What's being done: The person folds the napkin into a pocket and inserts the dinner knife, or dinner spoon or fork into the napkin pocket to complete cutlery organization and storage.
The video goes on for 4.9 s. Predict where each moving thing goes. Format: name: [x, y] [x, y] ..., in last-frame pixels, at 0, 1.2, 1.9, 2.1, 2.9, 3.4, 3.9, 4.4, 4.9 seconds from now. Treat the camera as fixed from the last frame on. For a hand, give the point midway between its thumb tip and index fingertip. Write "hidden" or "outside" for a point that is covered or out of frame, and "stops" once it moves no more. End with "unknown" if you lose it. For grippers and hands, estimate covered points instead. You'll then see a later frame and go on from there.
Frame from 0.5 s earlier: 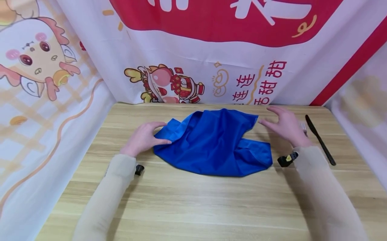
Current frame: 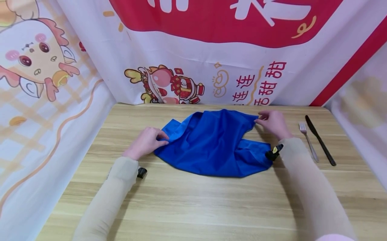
blue satin napkin: [212, 143] [219, 138] [210, 148] [210, 147] [219, 142] [210, 168] [213, 168] [218, 166] [220, 168]
left hand: [166, 141] [166, 121] [193, 124] [189, 122] [155, 100] [136, 160] [178, 143] [179, 155] [182, 169]
right hand: [253, 117] [261, 90] [235, 181] [236, 179] [284, 127] [289, 170] [251, 156] [251, 136] [248, 162]

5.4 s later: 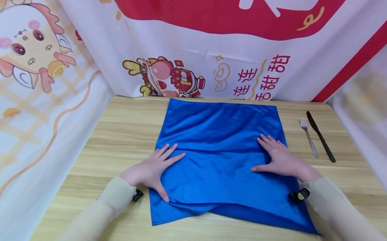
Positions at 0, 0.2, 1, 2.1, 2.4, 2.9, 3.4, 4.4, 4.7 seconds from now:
blue satin napkin: [223, 161] [219, 163] [220, 166] [221, 163] [221, 163] [220, 164] [219, 163] [219, 163] [217, 149]
left hand: [174, 175] [176, 174] [179, 173] [168, 102] [167, 102] [167, 104] [165, 104] [155, 101] [154, 87]
right hand: [252, 153] [246, 165] [247, 172] [272, 108] [271, 108] [270, 105] [274, 101] [284, 98] [286, 87]

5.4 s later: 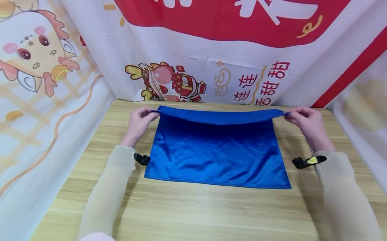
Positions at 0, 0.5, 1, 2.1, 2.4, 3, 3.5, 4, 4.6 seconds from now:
blue satin napkin: [218, 146] [217, 148] [217, 152] [217, 154] [217, 154] [217, 154] [214, 154] [205, 154] [207, 155]
left hand: [155, 113] [150, 130] [142, 152] [145, 172] [150, 144] [158, 116] [155, 121] [144, 124] [171, 115]
right hand: [283, 112] [287, 134] [288, 155] [283, 173] [282, 154] [274, 124] [267, 127] [261, 125] [262, 126]

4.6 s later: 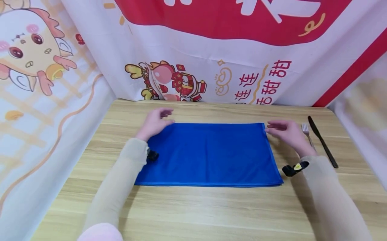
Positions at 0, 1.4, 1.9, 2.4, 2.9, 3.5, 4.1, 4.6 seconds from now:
blue satin napkin: [207, 155] [207, 155] [209, 154] [209, 154] [210, 156] [220, 155] [237, 155] [241, 156]
left hand: [171, 115] [255, 119] [255, 124] [258, 127] [261, 120] [263, 117] [271, 119] [258, 113]
right hand: [264, 125] [276, 167] [274, 175] [273, 177] [271, 162] [278, 165] [303, 165] [298, 166]

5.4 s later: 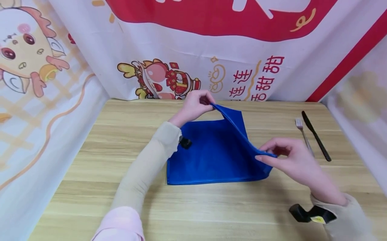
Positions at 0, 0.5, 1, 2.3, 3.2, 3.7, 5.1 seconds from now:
blue satin napkin: [221, 149] [206, 144] [201, 143] [199, 149] [201, 152] [207, 153] [215, 144]
left hand: [212, 105] [193, 96] [171, 115] [168, 124] [171, 124] [179, 121] [185, 134]
right hand: [255, 154] [216, 160] [183, 168] [168, 178] [210, 117] [226, 121] [238, 133]

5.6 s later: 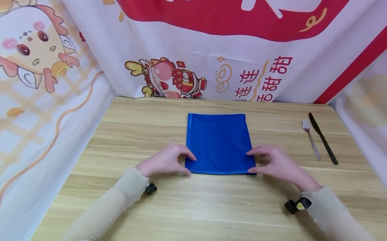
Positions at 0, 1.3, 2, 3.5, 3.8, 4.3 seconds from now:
left hand: [191, 166] [192, 172] [194, 114] [191, 116] [188, 117] [184, 128]
right hand: [244, 162] [250, 173] [251, 160] [253, 168] [256, 163] [262, 142]

